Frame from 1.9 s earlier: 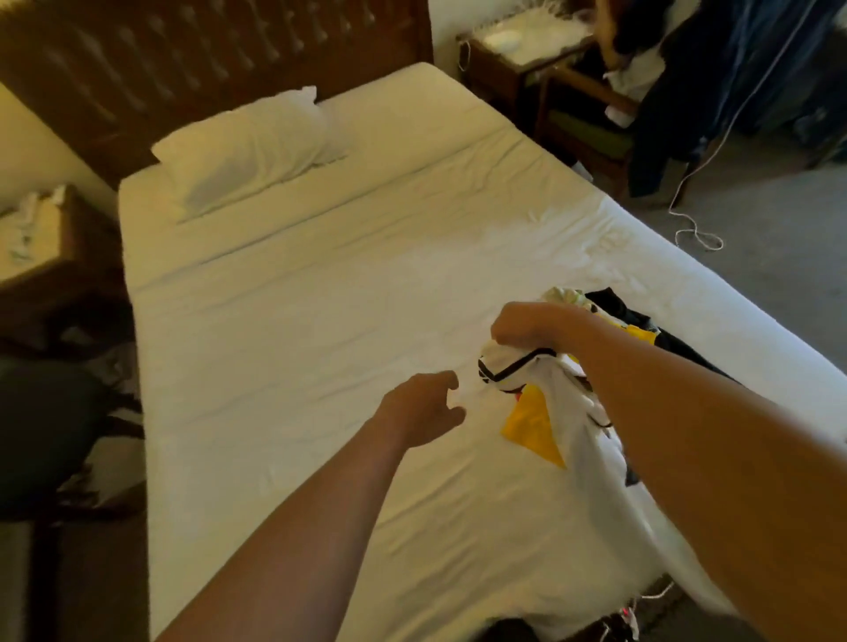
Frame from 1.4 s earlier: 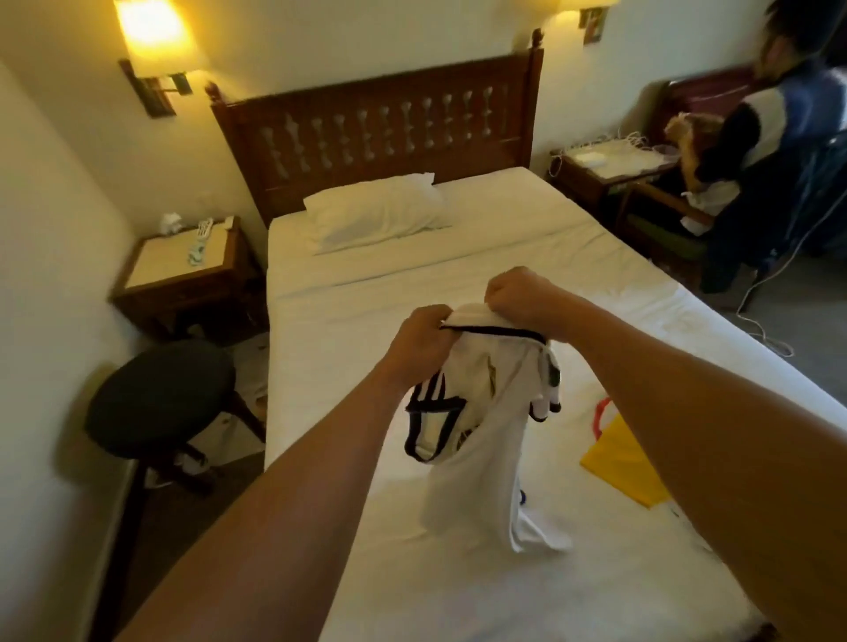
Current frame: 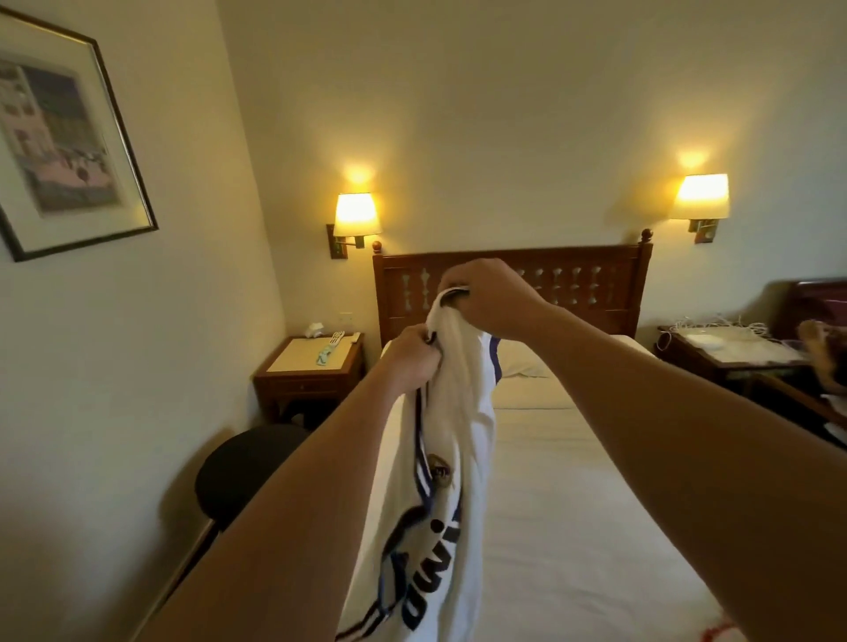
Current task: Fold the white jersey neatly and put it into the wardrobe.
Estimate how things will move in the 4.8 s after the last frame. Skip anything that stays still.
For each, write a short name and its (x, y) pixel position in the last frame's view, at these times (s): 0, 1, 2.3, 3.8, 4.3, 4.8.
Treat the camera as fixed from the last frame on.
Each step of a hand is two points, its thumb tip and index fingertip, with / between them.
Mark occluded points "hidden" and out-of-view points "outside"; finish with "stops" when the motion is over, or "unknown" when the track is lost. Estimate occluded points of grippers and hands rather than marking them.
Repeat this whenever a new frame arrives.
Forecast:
white jersey with navy trim: (439, 490) (422, 450) (475, 472) (487, 514) (479, 436) (461, 437)
left hand: (432, 350)/(448, 348) (422, 282)/(439, 289) (476, 318)/(476, 334) (401, 456)/(393, 453) (400, 372)/(393, 371) (380, 441)/(372, 431)
right hand: (457, 295)/(440, 300) (449, 405)/(441, 405) (491, 421)/(491, 422) (580, 456)/(576, 455) (569, 394)/(563, 395) (573, 453)/(562, 452)

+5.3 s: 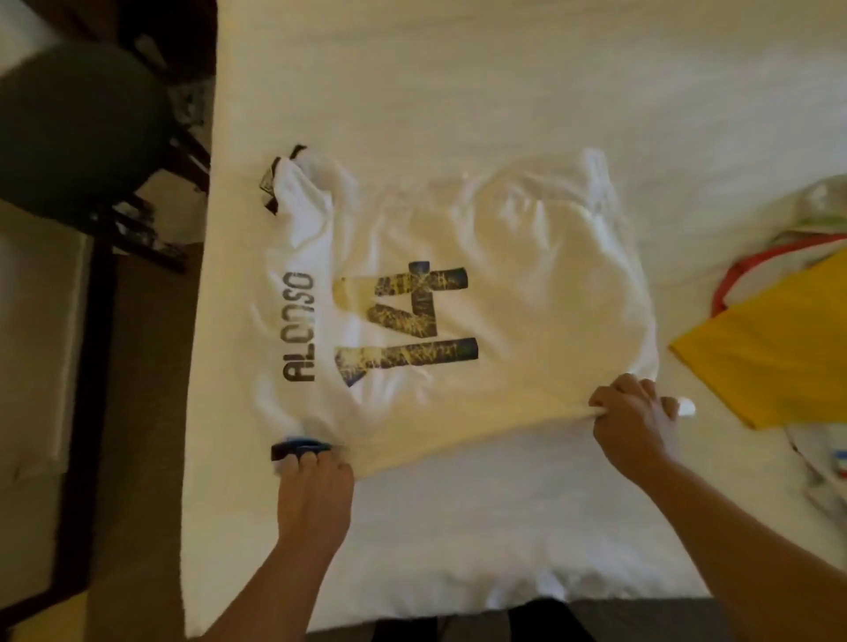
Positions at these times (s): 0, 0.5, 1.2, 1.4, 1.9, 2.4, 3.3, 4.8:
white jersey with navy trim: (463, 311) (466, 326) (478, 327) (475, 329) (448, 335) (421, 341) (425, 361) (418, 361)
left hand: (334, 501)/(339, 486) (481, 481)/(486, 453) (514, 494)/(524, 474) (545, 484)/(534, 481) (284, 453)/(274, 451) (296, 531)/(287, 517) (314, 532)/(316, 524) (262, 464)/(272, 487)
right hand: (610, 434)/(595, 416) (658, 440)/(654, 420) (699, 463)/(703, 456) (684, 482)/(681, 487) (402, 475)/(398, 491) (354, 519)/(377, 467) (355, 549)/(366, 542) (355, 456)/(358, 468)

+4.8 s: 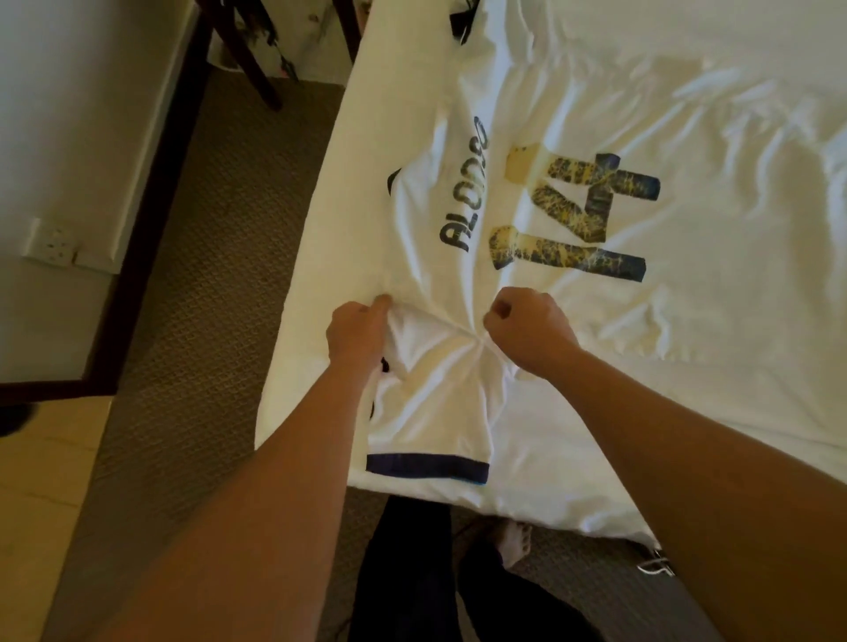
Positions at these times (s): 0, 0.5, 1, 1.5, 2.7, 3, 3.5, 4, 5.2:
white jersey with navy trim: (629, 222) (579, 169) (538, 192) (546, 185) (537, 183) (535, 206) (607, 198) (632, 221) (642, 235)
left hand: (385, 293)/(387, 322) (406, 172)/(407, 198) (396, 180)/(397, 182) (405, 188)/(403, 191) (367, 190)/(359, 177) (361, 204)/(358, 209) (362, 247)/(366, 265) (384, 353)/(382, 378) (528, 395)/(534, 382)
right hand: (495, 316)/(498, 328) (429, 86)/(424, 98) (455, 108)/(449, 109) (431, 101)/(430, 102) (402, 62)/(405, 65) (400, 92)/(400, 70) (502, 250)/(504, 239) (468, 392)/(476, 407) (772, 430)/(761, 414)

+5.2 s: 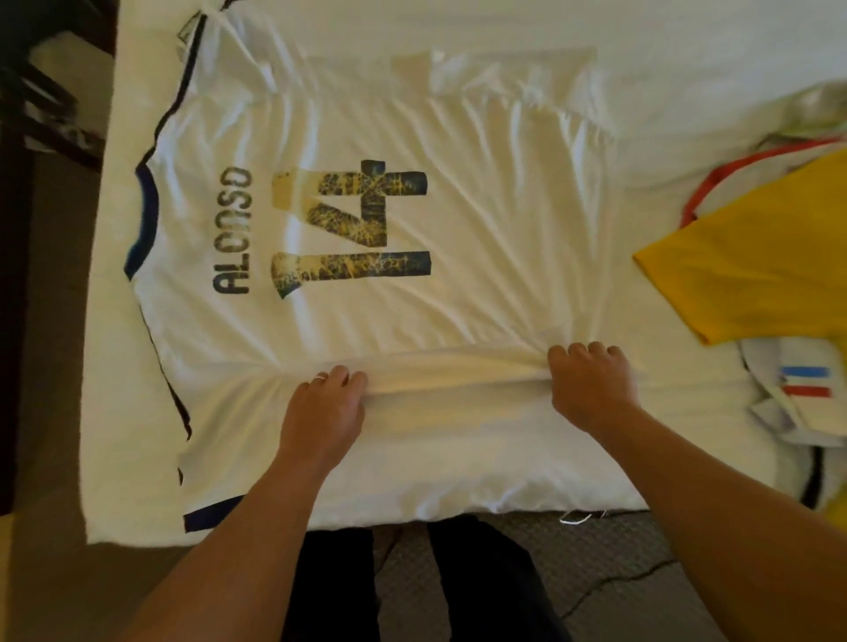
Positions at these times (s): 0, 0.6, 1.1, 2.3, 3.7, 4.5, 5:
white jersey with navy trim: (404, 228) (415, 223) (417, 221) (414, 223) (415, 227) (409, 195) (409, 180)
left hand: (347, 408)/(348, 394) (429, 356)/(406, 343) (413, 259)/(397, 227) (377, 370)/(354, 341) (296, 388)/(311, 385) (278, 245)/(284, 263) (298, 203)/(288, 196)
right hand: (567, 376)/(561, 363) (545, 283)/(574, 288) (532, 159)/(548, 137) (481, 376)/(484, 356) (566, 367)/(561, 357) (577, 239)/(569, 243) (576, 195)/(567, 187)

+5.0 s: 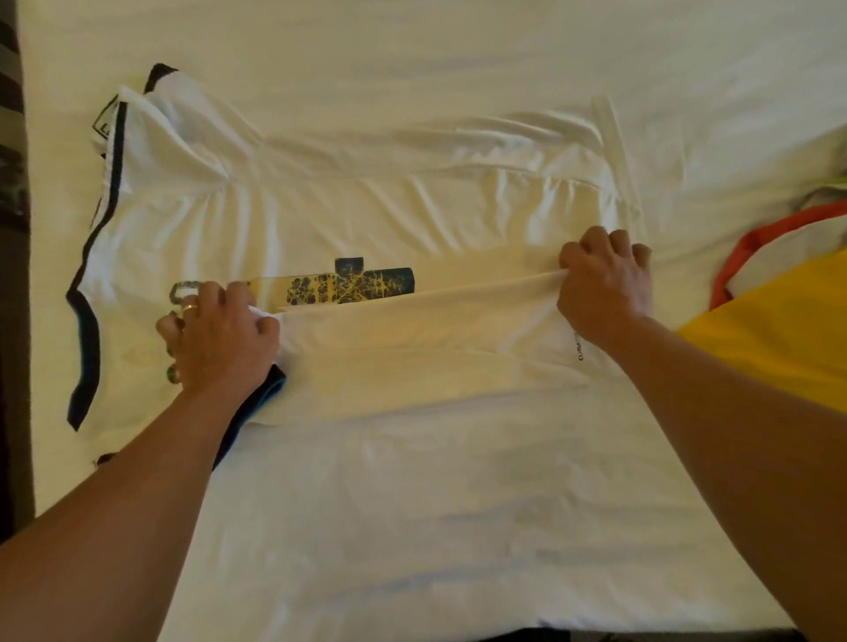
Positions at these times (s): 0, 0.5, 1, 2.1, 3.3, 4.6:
white jersey with navy trim: (384, 281) (390, 278) (384, 284) (298, 294) (275, 289) (315, 297)
left hand: (257, 321)/(244, 312) (405, 372)/(378, 319) (245, 446)/(212, 394) (123, 391)/(113, 389) (163, 401)/(140, 363) (131, 414)/(113, 381)
right hand: (583, 281)/(572, 267) (543, 341)/(562, 289) (404, 369)/(397, 341) (201, 278)/(224, 271) (168, 292)/(174, 244) (310, 384)/(302, 376)

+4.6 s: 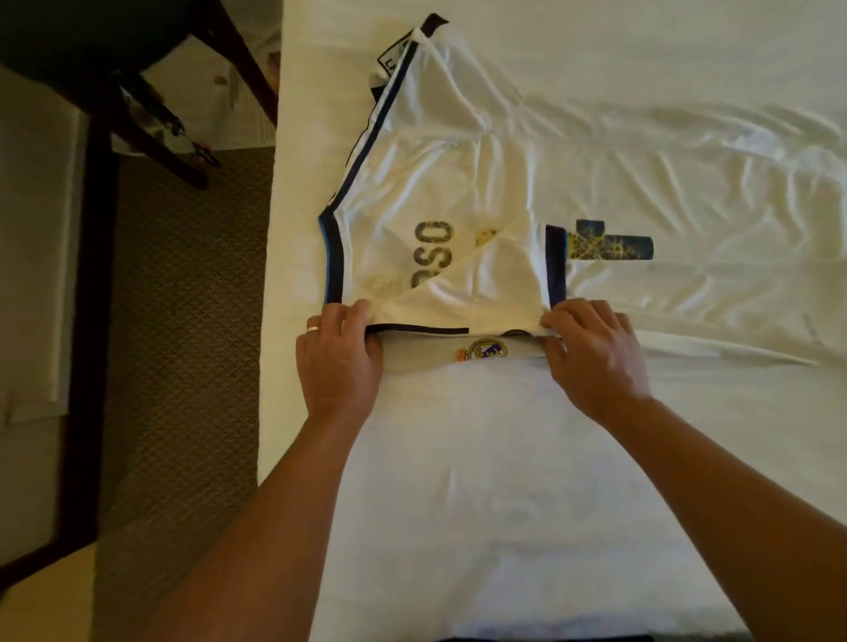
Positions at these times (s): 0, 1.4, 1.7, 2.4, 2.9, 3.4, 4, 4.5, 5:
white jersey with navy trim: (609, 245) (623, 251) (618, 252) (604, 247) (601, 241) (629, 251) (619, 275) (637, 277) (622, 282)
left hand: (364, 342)/(358, 307) (483, 342)/(464, 302) (491, 365)/(459, 300) (557, 159)/(546, 131) (540, 157)/(548, 102) (541, 195)/(546, 194) (565, 280)/(550, 275) (661, 270)/(622, 225) (655, 288)/(624, 230)
right hand: (558, 335)/(551, 326) (514, 333)/(521, 302) (515, 354)/(528, 284) (797, 166)/(779, 141) (779, 152)/(780, 112) outside/(843, 191) outside (770, 232)/(764, 208) (759, 252)/(788, 205)

